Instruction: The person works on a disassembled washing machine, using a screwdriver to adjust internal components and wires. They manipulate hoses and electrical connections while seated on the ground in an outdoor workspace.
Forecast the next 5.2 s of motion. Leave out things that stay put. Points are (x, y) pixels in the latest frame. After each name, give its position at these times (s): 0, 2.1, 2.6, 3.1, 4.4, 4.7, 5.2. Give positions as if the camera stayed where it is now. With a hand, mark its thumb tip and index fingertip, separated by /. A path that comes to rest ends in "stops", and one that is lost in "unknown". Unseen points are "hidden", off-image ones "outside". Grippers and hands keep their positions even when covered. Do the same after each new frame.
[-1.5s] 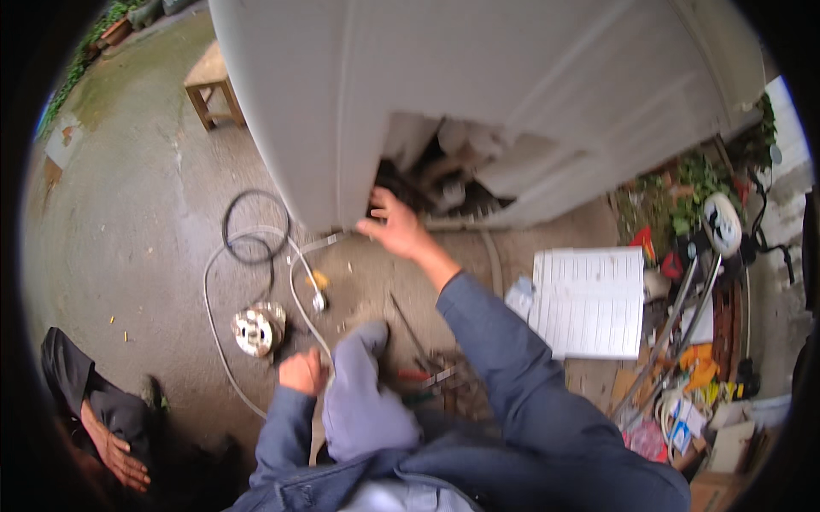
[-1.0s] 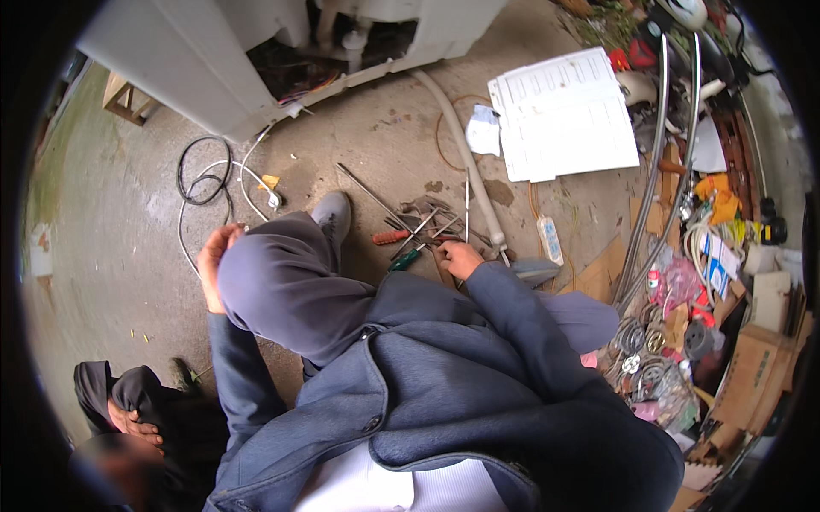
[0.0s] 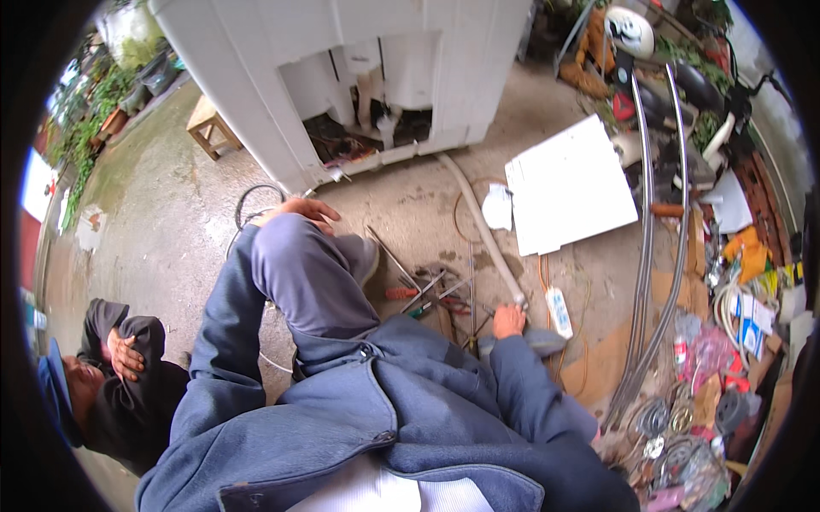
long screwdriver with brown wooden handle: (473, 305) (367, 145) (361, 129) (356, 116) hidden hidden hidden
right hand: (499, 315)/(501, 310) (386, 171)/(387, 158) (371, 149)/(373, 136) (374, 132)/(368, 119) (319, 88)/(322, 92) (321, 91)/(324, 94) (313, 91)/(316, 90)

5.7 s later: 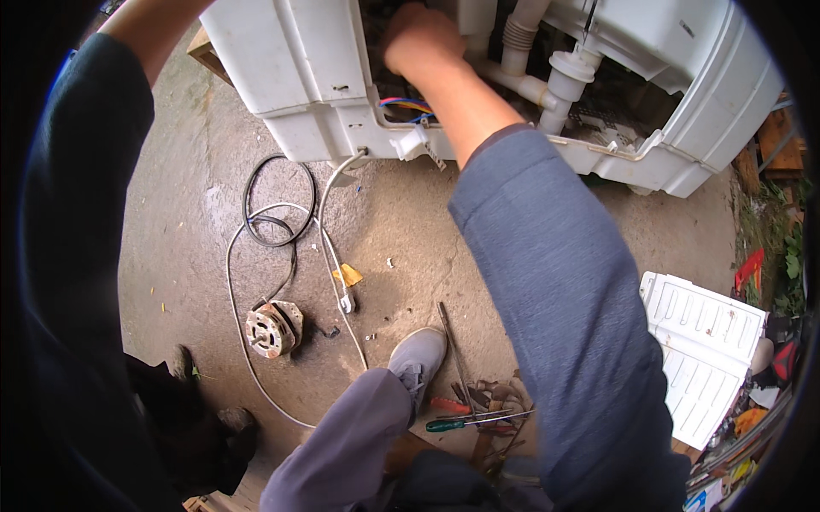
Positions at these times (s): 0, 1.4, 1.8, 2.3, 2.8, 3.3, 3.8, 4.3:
long screwdriver with brown wooden handle: hidden hidden hidden hidden hidden hidden (471, 63) (497, 394)
right hand: (394, 34)/(404, 31) (379, 55)/(409, 35) (369, 61)/(406, 35) (359, 42)/(390, 16) (379, 34)/(378, 23) (378, 35)/(380, 26) (469, 104)/(469, 84) (509, 439)/(525, 425)

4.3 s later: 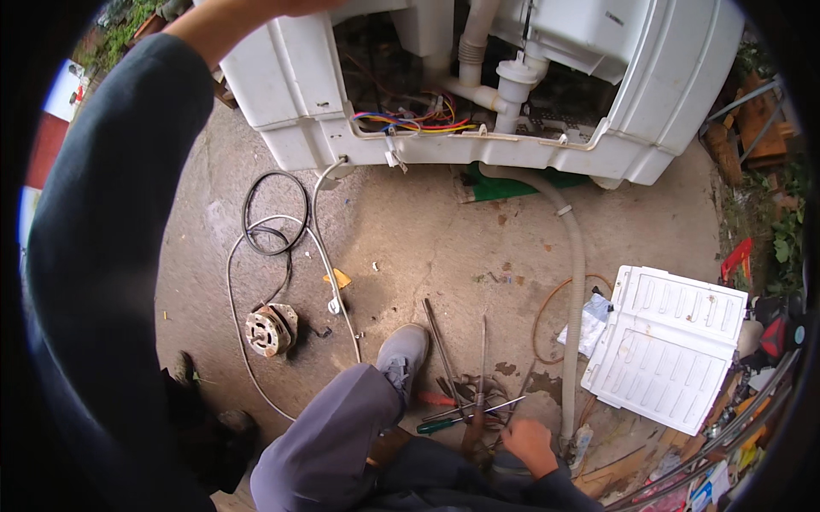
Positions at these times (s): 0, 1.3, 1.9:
right hand: (500, 436)/(516, 423) (493, 234)/(509, 246) (378, 66)/(376, 43)

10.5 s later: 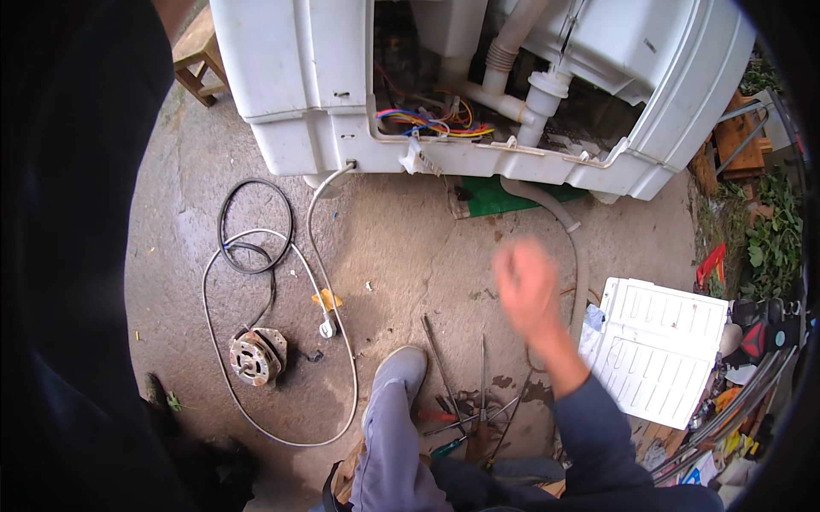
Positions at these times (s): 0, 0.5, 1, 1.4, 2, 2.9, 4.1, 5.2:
left hand: outside outside (394, 66)/(390, 57) (394, 40)/(377, 19) (385, 33)/(373, 30) (401, 68)/(376, 36) (398, 70)/(376, 39) (399, 71)/(373, 31)
right hand: (498, 270)/(503, 268) (524, 464)/(530, 468) (524, 459)/(531, 460) (525, 459)/(531, 460) (527, 459)/(532, 462) (525, 460)/(532, 462) (534, 454)/(537, 459) (534, 454)/(539, 456)

